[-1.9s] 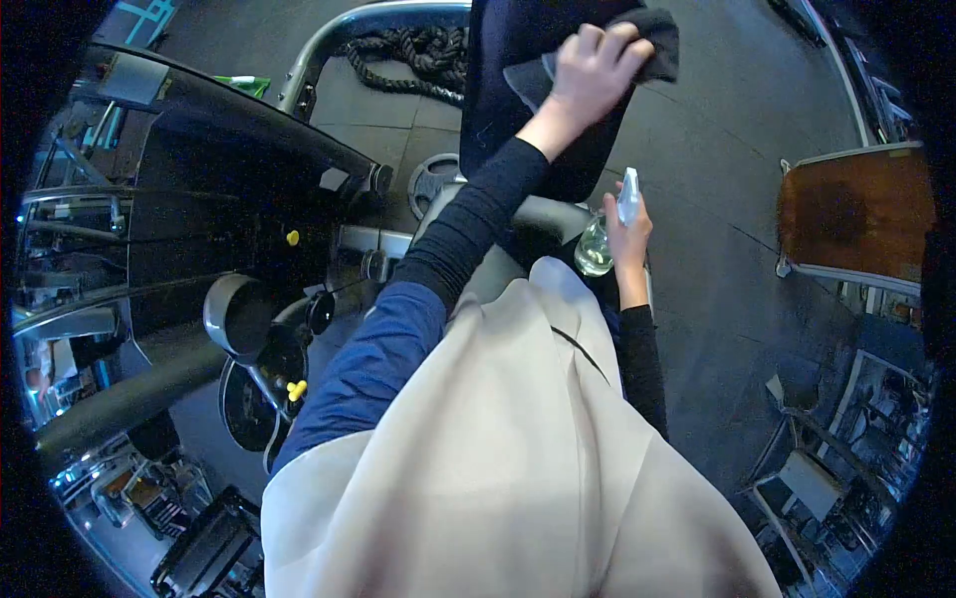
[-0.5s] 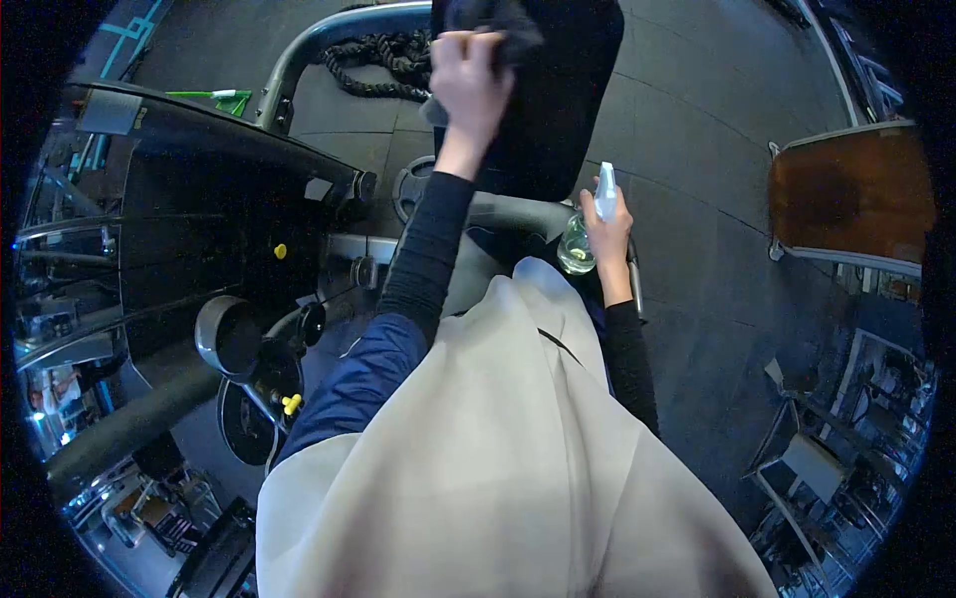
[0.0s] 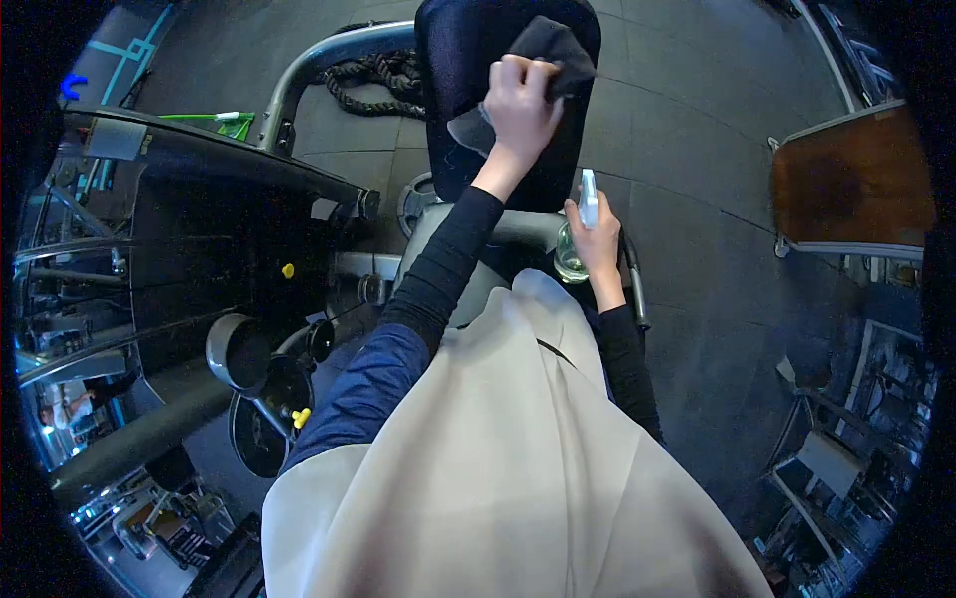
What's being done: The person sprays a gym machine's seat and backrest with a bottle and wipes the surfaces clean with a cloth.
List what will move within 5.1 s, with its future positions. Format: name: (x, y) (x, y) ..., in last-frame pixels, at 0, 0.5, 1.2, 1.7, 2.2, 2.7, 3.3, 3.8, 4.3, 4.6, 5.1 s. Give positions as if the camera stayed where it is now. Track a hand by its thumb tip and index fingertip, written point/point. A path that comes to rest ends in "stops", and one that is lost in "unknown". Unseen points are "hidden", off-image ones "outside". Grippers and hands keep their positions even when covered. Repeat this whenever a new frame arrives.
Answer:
dark gray cleaning cloth: (538, 72) (435, 66) (529, 83) (407, 74) (562, 71) (409, 76) (469, 62) (552, 62) (444, 55) (471, 46) (484, 42)
left hand: (553, 95)/(553, 70) (449, 84)/(440, 62) (549, 102)/(548, 85) (410, 69)/(388, 56) (570, 90)/(582, 66) (414, 73)/(387, 59) (472, 84)/(474, 61) (569, 82)/(569, 62) (453, 74)/(449, 58) (490, 70)/(482, 50) (491, 70)/(493, 52)

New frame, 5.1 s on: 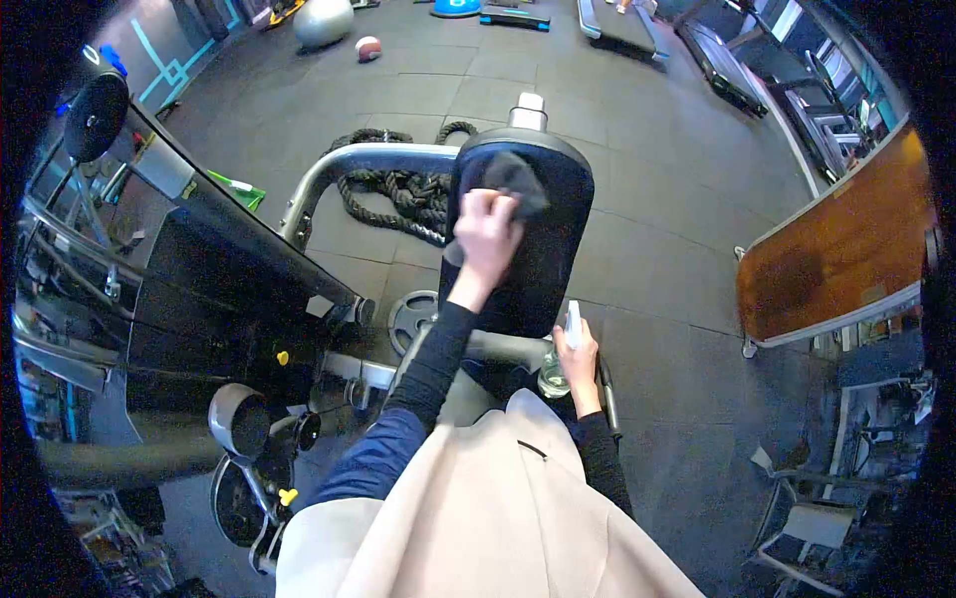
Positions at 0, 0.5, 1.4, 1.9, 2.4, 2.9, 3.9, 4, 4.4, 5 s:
dark gray cleaning cloth: (506, 193) (567, 223) (403, 377) (439, 362) (440, 385) (454, 384) (462, 370) (461, 362) (447, 273) (553, 301)
clear spray bottle with white nozzle: (560, 356) (559, 358) (522, 326) (515, 351) (503, 365) (536, 371) (545, 374) (548, 374) (554, 376) (556, 382)
left hand: (508, 217)/(512, 203) (576, 239)/(583, 225) (408, 376)/(398, 372) (437, 344)/(422, 344) (416, 355)/(439, 357) (422, 355)/(447, 355) (443, 348)/(454, 348) (442, 341)/(445, 340) (469, 286)/(443, 273) (552, 316)/(568, 307)
right hand: (557, 329)/(570, 319) (555, 330)/(569, 318) (518, 291)/(522, 283) (505, 316)/(510, 313) (481, 334)/(495, 338) (525, 333)/(534, 333) (540, 338)/(544, 331) (546, 337)/(549, 331) (560, 337)/(558, 337) (561, 354)/(565, 340)

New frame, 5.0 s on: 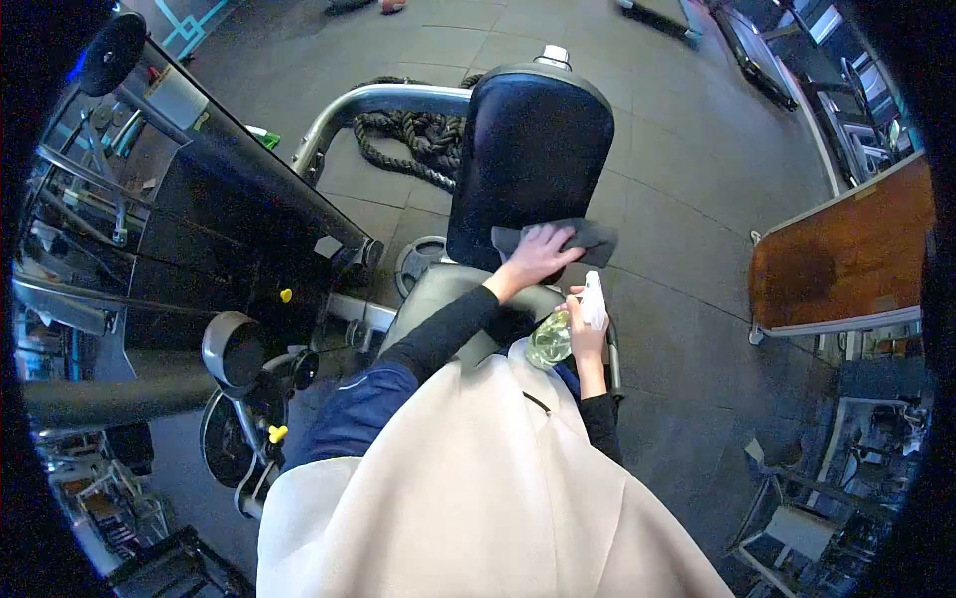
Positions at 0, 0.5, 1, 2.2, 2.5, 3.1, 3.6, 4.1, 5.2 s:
dark gray cleaning cloth: (565, 242) (472, 191) (588, 223) (597, 202) (511, 195) (552, 228) (529, 237) (470, 224) (452, 241)
left hand: (562, 258)/(579, 250) (480, 210)/(464, 188) (584, 236)/(600, 226) (587, 220)/(602, 205) (502, 218)/(504, 193) (545, 253)/(551, 231) (512, 253)/(524, 232) (473, 244)/(467, 224) (450, 252)/(440, 229)

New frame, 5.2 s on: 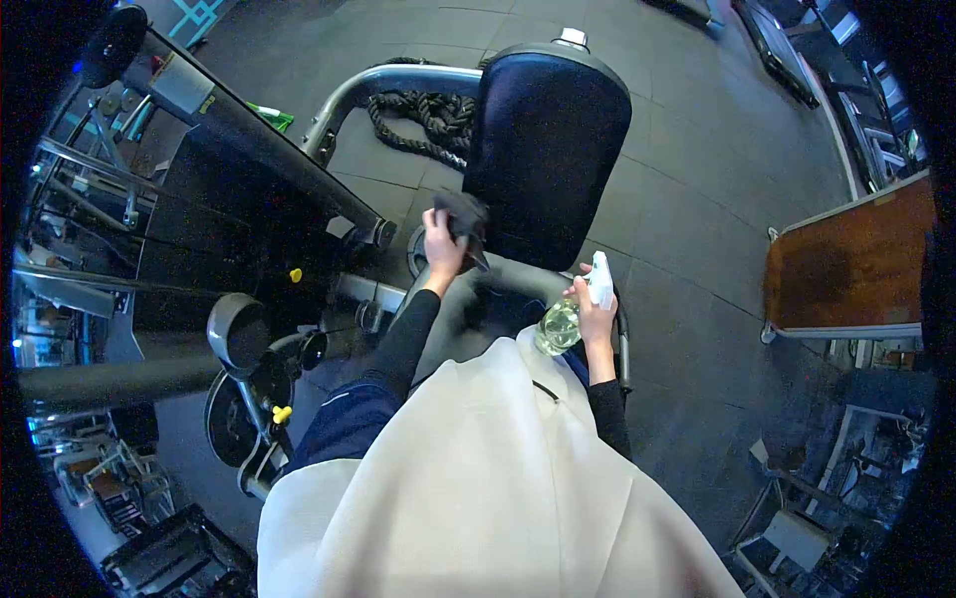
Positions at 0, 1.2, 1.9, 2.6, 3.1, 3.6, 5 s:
dark gray cleaning cloth: (462, 223) (484, 236) (443, 257) (437, 256) (447, 259) (442, 257) (535, 221)
clear spray bottle with white nozzle: (569, 312) (567, 308) (550, 300) (544, 299) (552, 300) (542, 300) (563, 303)
left hand: (460, 234)/(450, 211) (477, 252)/(469, 231) (422, 236)/(419, 235) (414, 233)/(423, 234) (423, 234)/(430, 235) (419, 229)/(434, 230) (542, 244)/(527, 214)
right hand: (577, 278)/(584, 263) (568, 275)/(572, 269) (539, 265)/(548, 269) (527, 269)/(537, 268) (543, 267)/(549, 268) (522, 274)/(534, 272) (562, 273)/(566, 269)

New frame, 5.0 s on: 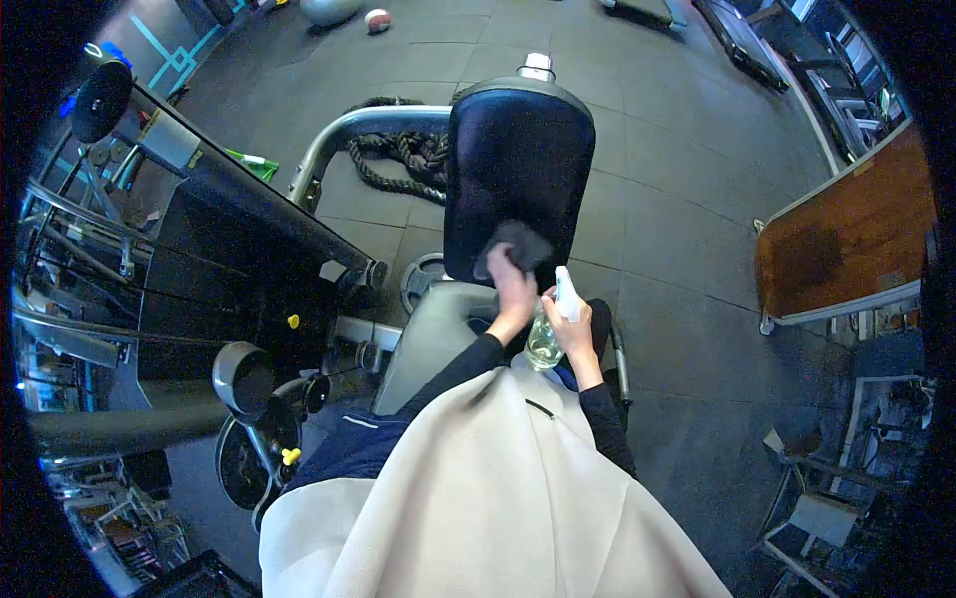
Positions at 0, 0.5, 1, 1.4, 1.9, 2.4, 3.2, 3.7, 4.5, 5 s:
dark gray cleaning cloth: (515, 250) (482, 246) (496, 243) (540, 274) (446, 252) (545, 268) (473, 254) (538, 278) (449, 261) (458, 244)
left hand: (525, 271)/(507, 244) (476, 267)/(465, 232) (504, 261)/(488, 236) (568, 294)/(578, 278) (442, 254)/(425, 237) (552, 278)/(556, 258) (477, 266)/(462, 243) (556, 300)/(568, 283) (447, 266)/(418, 241) (471, 261)/(436, 243)

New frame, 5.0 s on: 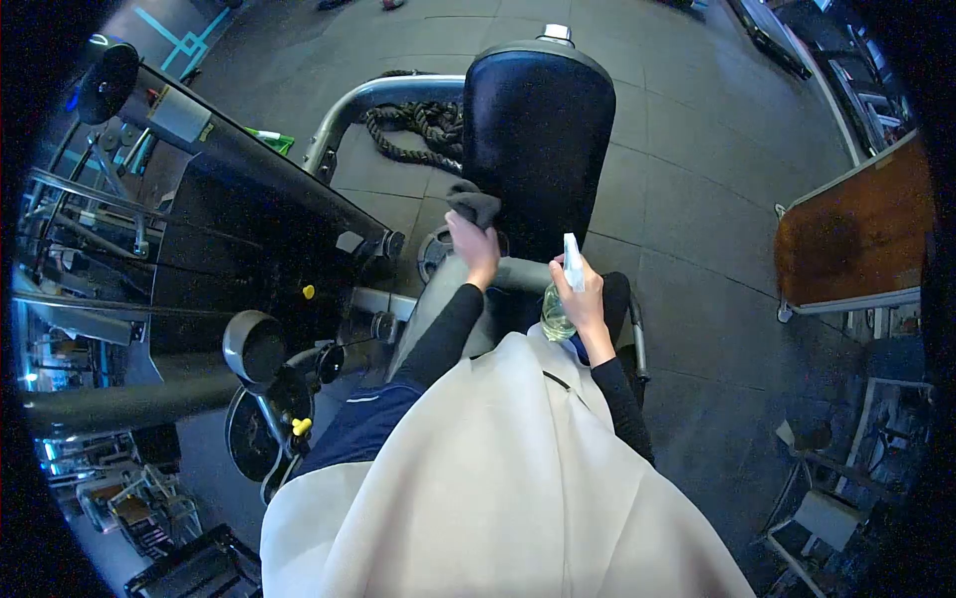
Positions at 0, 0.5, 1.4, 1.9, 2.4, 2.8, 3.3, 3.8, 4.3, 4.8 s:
dark gray cleaning cloth: (475, 211) (560, 261) (491, 223) (561, 252) (445, 233) (560, 246) (514, 241) (534, 240) (544, 254) (468, 256)
left hand: (488, 229)/(452, 209) (576, 273)/(582, 252) (498, 242)/(476, 218) (549, 264)/(560, 244) (457, 247)/(428, 231) (564, 271)/(567, 243) (499, 259)/(502, 229) (525, 262)/(531, 232) (575, 275)/(584, 264) (473, 263)/(482, 255)
right hand: (552, 264)/(560, 263) (571, 269)/(574, 267) (563, 264)/(568, 263) (573, 268)/(575, 265) stops

